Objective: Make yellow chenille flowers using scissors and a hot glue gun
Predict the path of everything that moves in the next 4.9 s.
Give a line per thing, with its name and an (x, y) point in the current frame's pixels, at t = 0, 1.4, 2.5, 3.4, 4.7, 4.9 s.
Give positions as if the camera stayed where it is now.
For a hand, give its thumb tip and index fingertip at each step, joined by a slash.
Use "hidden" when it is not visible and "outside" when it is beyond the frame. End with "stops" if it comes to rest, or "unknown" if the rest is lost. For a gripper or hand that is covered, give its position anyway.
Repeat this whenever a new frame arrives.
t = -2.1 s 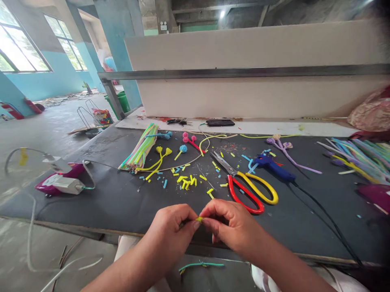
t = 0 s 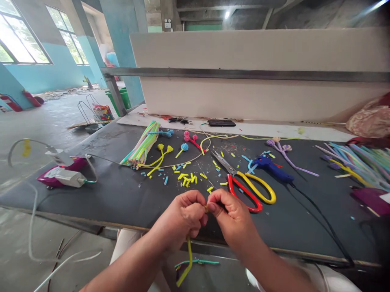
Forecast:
yellow chenille stem with wrapped tip: (189, 243) (204, 201) (202, 203) (191, 237) (219, 190) (218, 191)
left hand: (207, 213)/(204, 212) (203, 205)/(200, 220) (204, 205)/(198, 222) (206, 205)/(206, 216) (216, 193)/(216, 201) (213, 193)/(214, 203)
right hand: (207, 202)/(210, 210) (205, 196)/(206, 204) (204, 207)/(200, 205) (205, 199)/(207, 206) (221, 187)/(221, 186) (222, 188)/(224, 188)

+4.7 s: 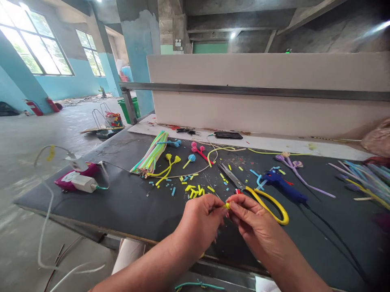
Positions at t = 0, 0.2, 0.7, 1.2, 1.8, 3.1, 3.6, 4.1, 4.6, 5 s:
yellow chenille stem with wrapped tip: (227, 206) (227, 207) (200, 244) (188, 181) (195, 183) (187, 177) (188, 177) (200, 184) (203, 186) (202, 188)
blue hot glue gun: (283, 184) (283, 184) (283, 184) (283, 184) (283, 184) (283, 184) (284, 166) (263, 173) (253, 184) (256, 181)
left hand: (225, 209)/(225, 218) (221, 209)/(223, 220) (234, 211)/(229, 215) (207, 156)/(204, 162) (214, 168)/(209, 174) (200, 158)/(196, 161) (201, 160)/(197, 162) (215, 169)/(209, 173) (219, 171)/(214, 174) (218, 172)/(213, 176)
right hand: (230, 203)/(230, 202) (231, 204)/(233, 205) (233, 202)/(236, 208) (244, 187)/(242, 183) (231, 192)/(229, 190) (258, 178)/(251, 174) (285, 166)/(286, 164) (264, 182)/(255, 183) (239, 196)/(245, 200) (246, 191)/(258, 175)

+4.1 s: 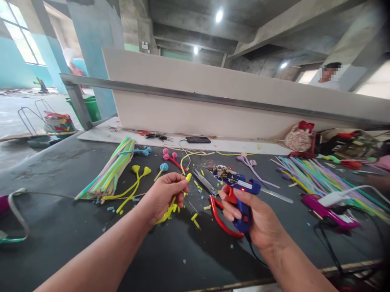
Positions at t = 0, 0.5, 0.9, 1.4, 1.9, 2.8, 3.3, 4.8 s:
yellow chenille stem with wrapped tip: (174, 200) (178, 202) (177, 205) (177, 205) (176, 207) (178, 205) (178, 204) (190, 183)
blue hot glue gun: (243, 192) (230, 200) (232, 199) (224, 202) (222, 203) (222, 205) (229, 200) (221, 207)
left hand: (189, 180)/(183, 185) (193, 181)/(189, 185) (192, 183)/(187, 187) (192, 184)/(188, 188) (193, 185)/(189, 189) (194, 183)/(191, 189) (194, 184)/(192, 193) (184, 189)/(184, 195)
right hand: (236, 190)/(228, 192) (215, 207)/(220, 209) (221, 202)/(229, 181) (215, 206)/(226, 184) (213, 207)/(224, 188) (213, 207)/(222, 191) (219, 201)/(227, 187) (211, 208)/(222, 192)

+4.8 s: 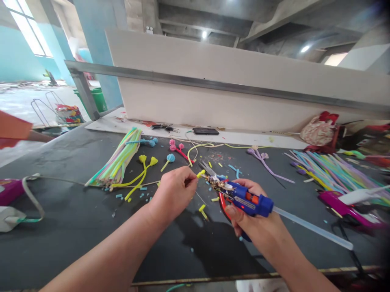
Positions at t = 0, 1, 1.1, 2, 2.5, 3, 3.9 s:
yellow chenille stem with wrapped tip: (199, 174) (202, 175) (201, 172) (180, 211) (180, 211) (177, 213) (180, 211)
blue hot glue gun: (247, 201) (259, 197) (267, 197) (270, 201) (265, 201) (273, 205) (255, 203)
left hand: (193, 180)/(193, 186) (197, 180)/(196, 185) (198, 176)/(195, 180) (200, 182)/(196, 184) (200, 181)/(197, 186) (198, 180)/(198, 184) (200, 176)/(193, 182)
right hand: (223, 200)/(234, 185) (231, 195)/(240, 182) (236, 193)/(245, 182) (234, 201)/(239, 184) (230, 201)/(239, 185) (235, 201)/(243, 184) (227, 203)/(236, 185)

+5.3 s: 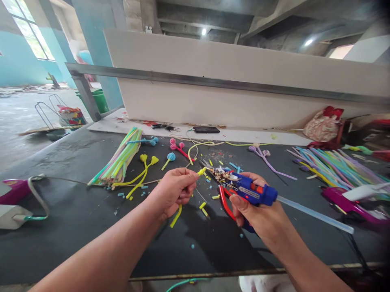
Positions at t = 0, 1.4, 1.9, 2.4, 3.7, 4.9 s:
yellow chenille stem with wrapped tip: (180, 208) (177, 203) (177, 144) (68, 105) (182, 169) (183, 169)
blue hot glue gun: (251, 192) hidden (258, 182) stops
yellow chenille flower with stem: (141, 174) (141, 174) (141, 174) (149, 160) (194, 160) (186, 170)
left hand: (201, 174)/(194, 180) (196, 167)/(188, 176) (174, 146)/(169, 156) (77, 113)/(78, 118) (197, 178)/(192, 185) (192, 178)/(187, 179)

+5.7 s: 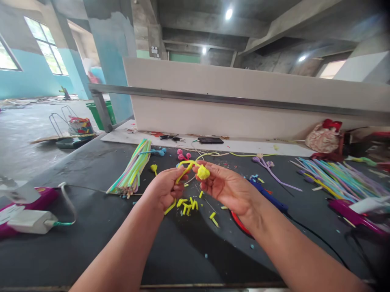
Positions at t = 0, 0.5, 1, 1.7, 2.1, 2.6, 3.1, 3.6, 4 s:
yellow chenille stem with wrapped tip: (182, 175) (155, 160) (194, 170) (201, 169) (203, 176) (199, 196) (212, 187) (215, 195) (214, 197)
yellow chenille flower with stem: (196, 165) (189, 153) (160, 166) stops
short yellow chenille piece: hidden hidden hidden hidden hidden hidden (223, 191) (222, 198) (221, 199)
left hand: (189, 168)/(188, 173) (154, 149)/(163, 156) (188, 170)/(195, 184) (202, 174)/(198, 182) (208, 165)/(210, 175) (209, 181)/(204, 187) (215, 192)/(209, 193) (216, 201)/(211, 201) (214, 202)/(210, 204)
right hand: (205, 168)/(200, 163) (186, 159)/(184, 153) (157, 164)/(158, 162) (200, 167)/(199, 167) (217, 195)/(213, 195) (209, 194)/(207, 198) (226, 190)/(226, 190) (230, 196)/(230, 203) (229, 197)/(230, 205)

